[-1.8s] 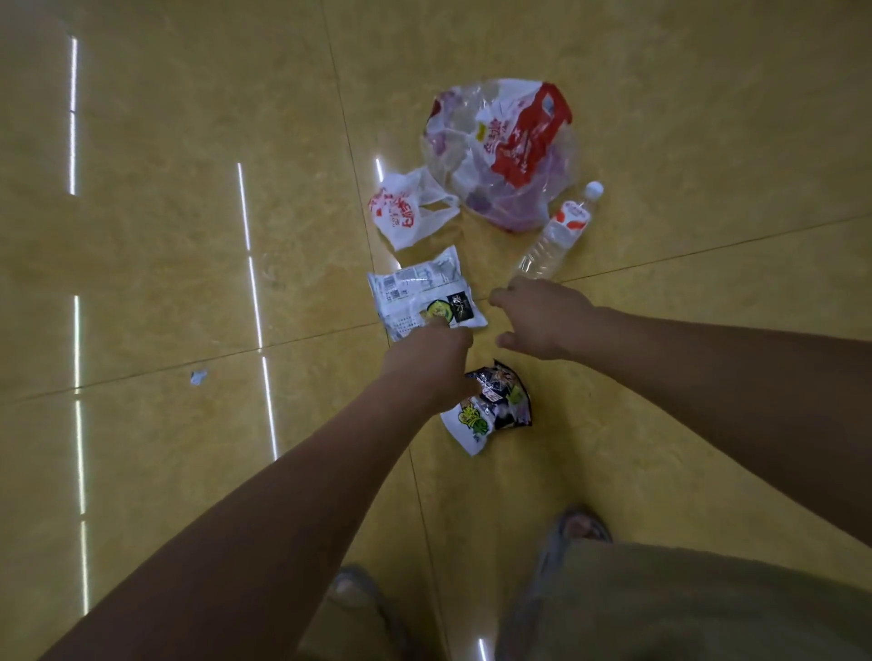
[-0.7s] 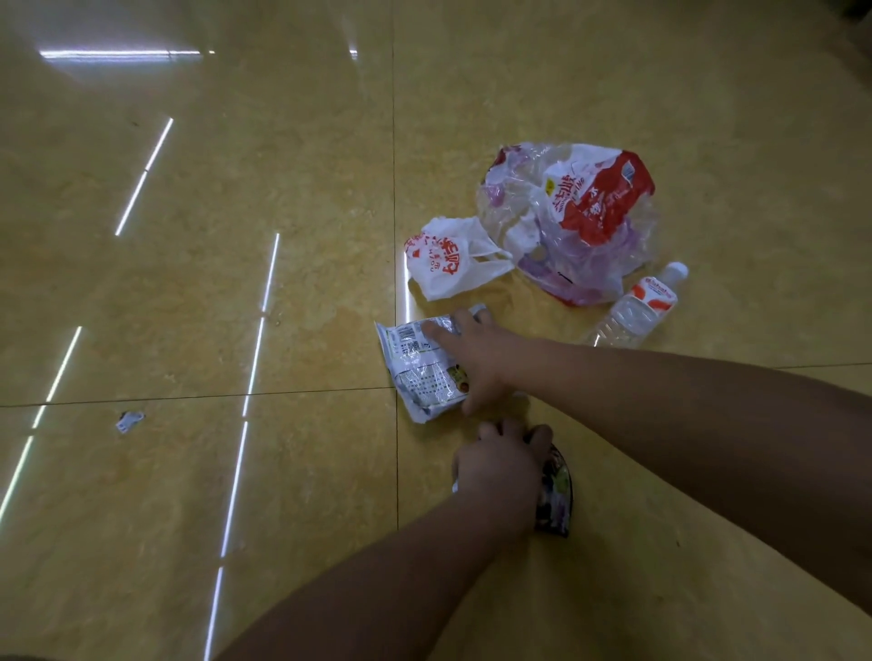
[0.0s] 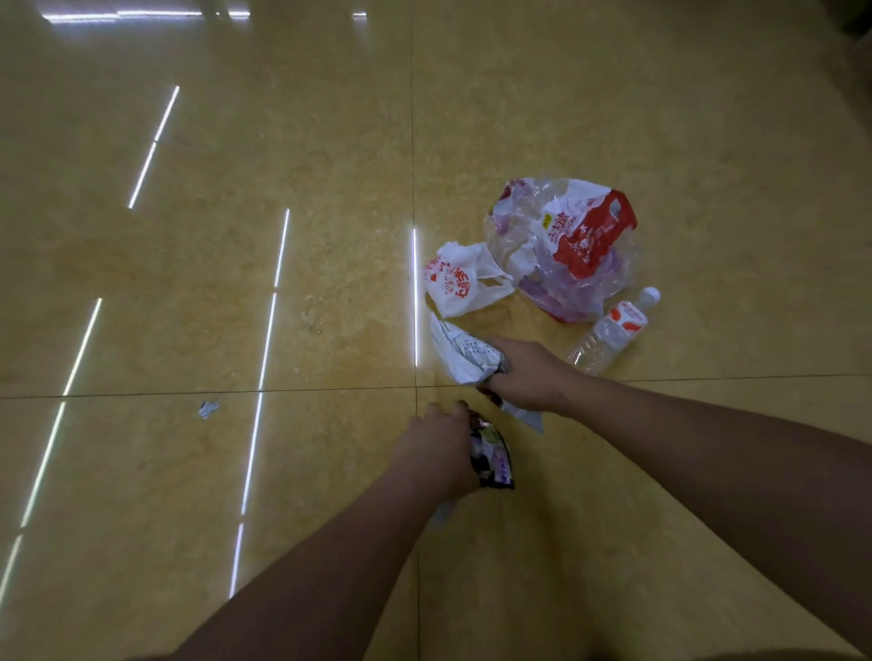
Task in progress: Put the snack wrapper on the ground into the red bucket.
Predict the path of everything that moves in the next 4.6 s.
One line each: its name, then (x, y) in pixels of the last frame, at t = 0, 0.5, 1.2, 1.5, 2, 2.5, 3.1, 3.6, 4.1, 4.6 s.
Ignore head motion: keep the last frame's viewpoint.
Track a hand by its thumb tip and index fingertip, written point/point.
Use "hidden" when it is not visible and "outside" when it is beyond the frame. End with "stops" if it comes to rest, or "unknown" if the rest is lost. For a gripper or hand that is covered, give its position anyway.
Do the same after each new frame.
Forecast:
white printed snack wrapper: (470, 357) (467, 233) hidden hidden hidden hidden hidden hidden hidden hidden
left hand: (482, 476)/(458, 411) (409, 457)/(338, 289) unknown
right hand: (478, 377)/(466, 348) (471, 232)/(449, 189) unknown

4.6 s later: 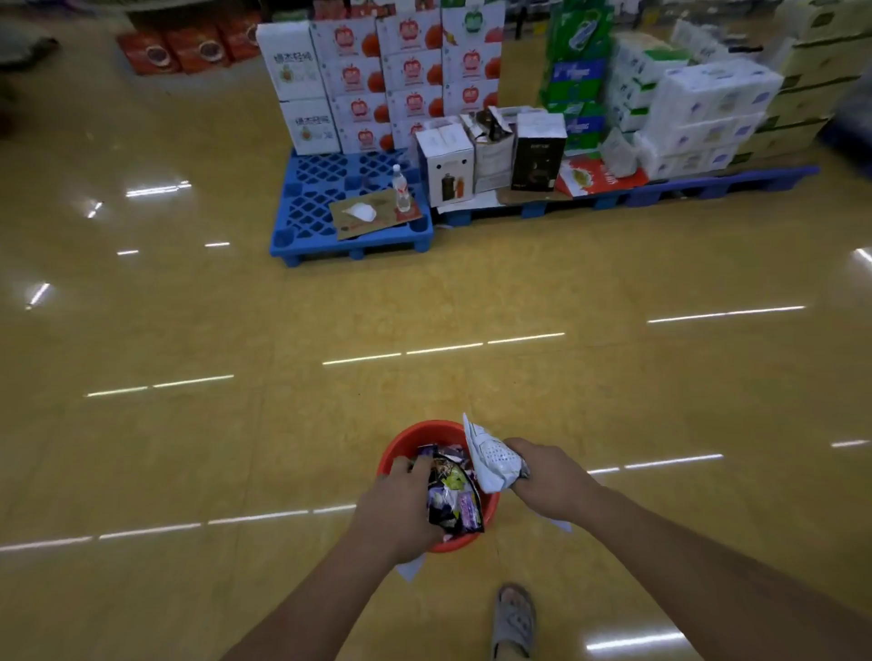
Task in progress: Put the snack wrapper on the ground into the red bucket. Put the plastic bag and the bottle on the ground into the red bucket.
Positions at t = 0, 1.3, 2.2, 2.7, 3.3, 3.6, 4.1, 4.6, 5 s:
black and white snack wrapper: (452, 497) (479, 497) (476, 488) (467, 476) (470, 479) (470, 479) (470, 479) hidden hidden
white printed snack wrapper: (493, 459) (430, 449) (437, 455) (438, 443) (445, 446) (448, 448) (448, 448) (448, 448) hidden
left hand: (441, 529)/(430, 453) (476, 502)/(466, 502) (477, 496)/(464, 490) (472, 478)/(470, 470) (490, 405)/(481, 390) (498, 360)/(483, 336) (489, 309)/(476, 275) (523, 272)/(520, 223) (630, 304)/(640, 230)
right hand: (509, 477)/(499, 453) (439, 459)/(433, 440) (446, 477)/(442, 436) (451, 464)/(449, 435) (478, 382)/(478, 354) (502, 349)/(506, 318) (503, 317)/(521, 280) (550, 307)/(589, 259) (655, 365)/(724, 305)

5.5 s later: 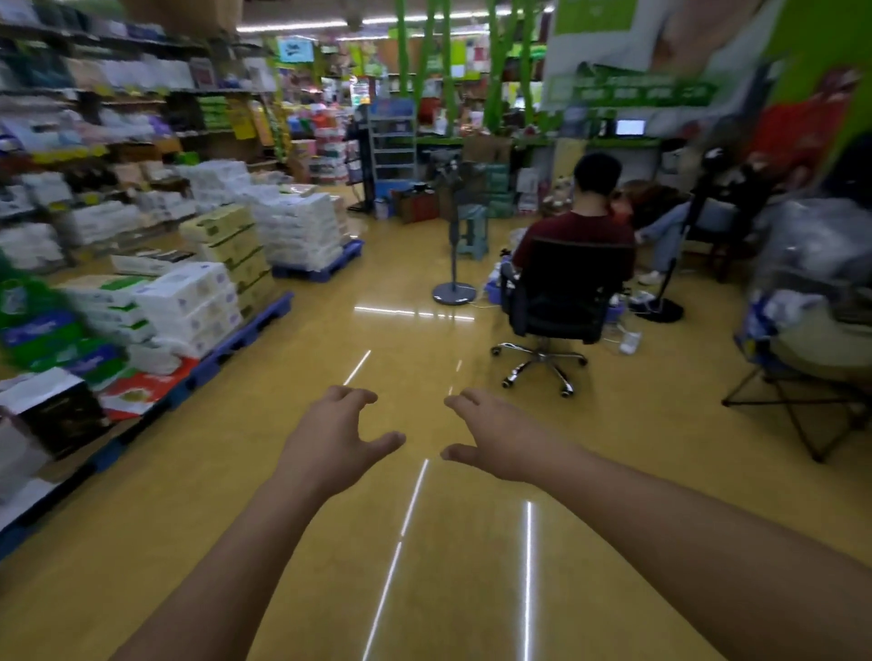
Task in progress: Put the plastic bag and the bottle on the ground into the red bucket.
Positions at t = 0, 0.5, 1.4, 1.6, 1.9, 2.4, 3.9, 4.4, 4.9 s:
left hand: (405, 431)/(377, 389) (691, 479)/(648, 416) outside outside outside outside outside outside outside
right hand: (441, 449)/(445, 394) (722, 498)/(723, 429) outside outside outside outside outside outside outside

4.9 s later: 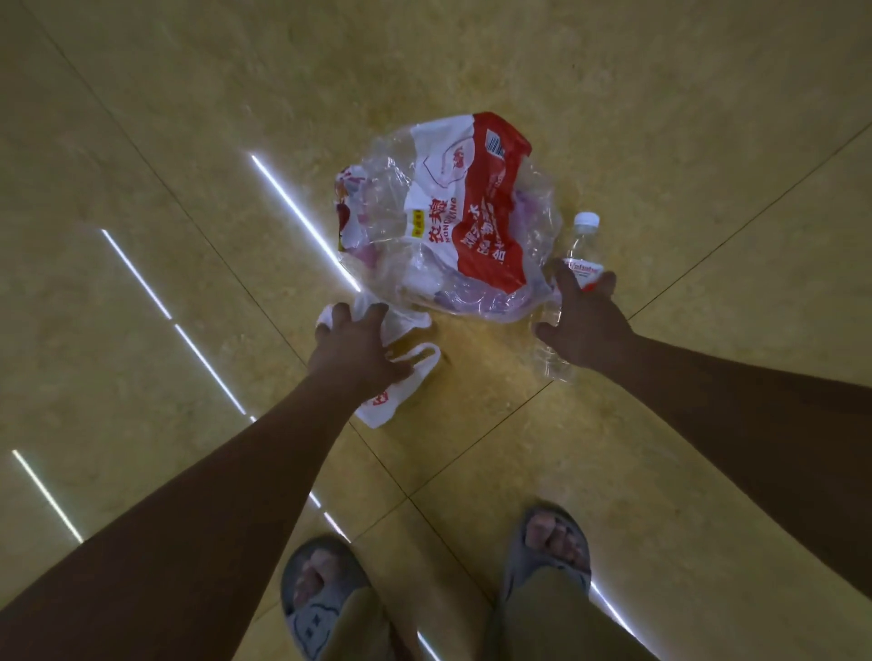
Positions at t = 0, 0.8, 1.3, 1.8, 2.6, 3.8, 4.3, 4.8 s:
small white plastic bag with red print: (388, 365) (332, 343) hidden hidden hidden hidden hidden hidden
clear plastic bottle with red and white label: (575, 289) (672, 187) hidden hidden hidden hidden hidden hidden
left hand: (414, 368)/(382, 310) (303, 298)/(319, 231) unknown
right hand: (536, 329)/(553, 267) (599, 258)/(619, 143) unknown

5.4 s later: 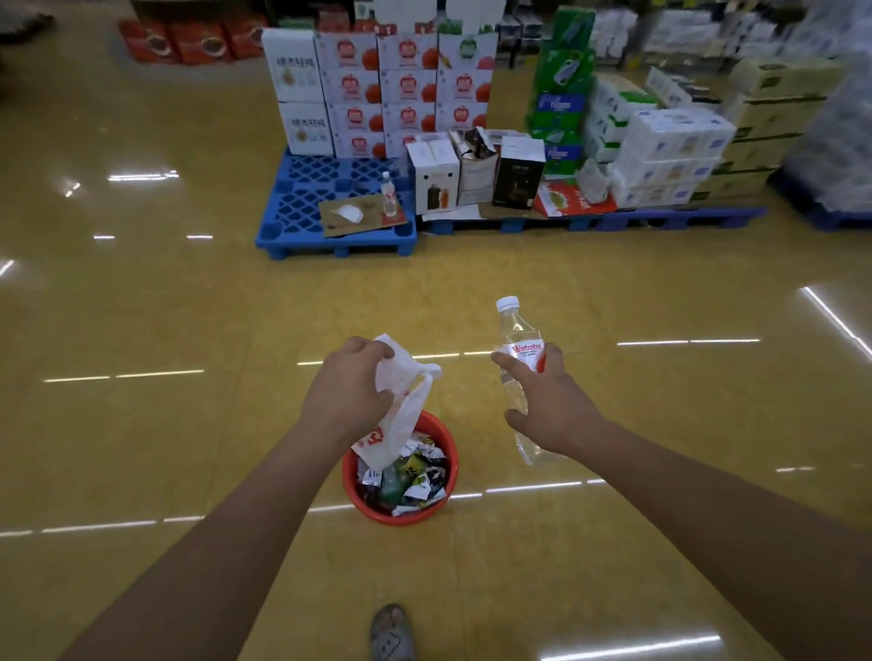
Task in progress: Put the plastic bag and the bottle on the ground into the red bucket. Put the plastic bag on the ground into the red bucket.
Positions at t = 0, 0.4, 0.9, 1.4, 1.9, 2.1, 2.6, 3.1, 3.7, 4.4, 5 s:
small white plastic bag with red print: (396, 403) (343, 359) (359, 376) (377, 433) (382, 456) (383, 457) (383, 463) (382, 438) stops
clear plastic bottle with red and white label: (526, 373) (459, 348) (422, 359) (425, 421) (423, 429) (418, 427) (413, 426) (421, 421) stops
left hand: (388, 390)/(388, 350) (346, 377)/(346, 347) (353, 400)/(345, 378) (374, 447)/(358, 434) (377, 484)/(367, 452) (388, 478)/(368, 453) (393, 471)/(368, 456) (380, 434)/(373, 426) (393, 391)/(383, 385) (421, 305)/(404, 287) (427, 228)/(411, 202)
right hand: (508, 411)/(497, 351) (451, 380)/(439, 334) (419, 388)/(406, 353) (421, 445)/(414, 415) (418, 458)/(412, 427) (418, 451)/(410, 424) (417, 453)/(402, 427) (415, 445)/(403, 421) (419, 413)/(412, 385) (440, 315)/(438, 287) (457, 248)/(462, 211)

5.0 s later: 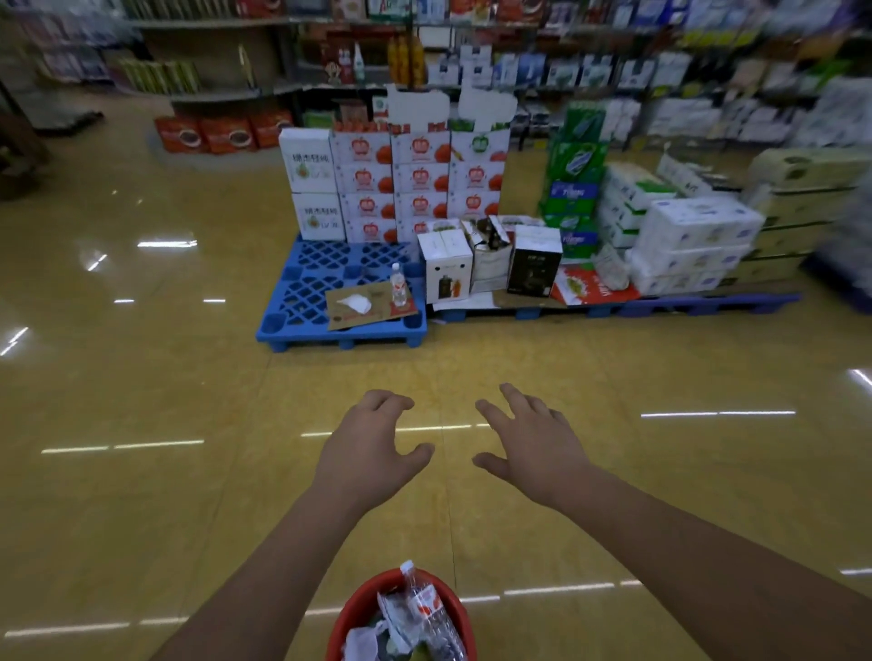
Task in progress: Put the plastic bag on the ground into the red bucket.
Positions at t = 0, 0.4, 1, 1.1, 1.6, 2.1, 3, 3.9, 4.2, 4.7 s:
left hand: (435, 439)/(414, 394) (417, 469)/(405, 400) outside/(639, 514) outside/(725, 562) unknown
right hand: (475, 453)/(480, 395) (481, 512)/(504, 433) outside/(840, 633) outside unknown

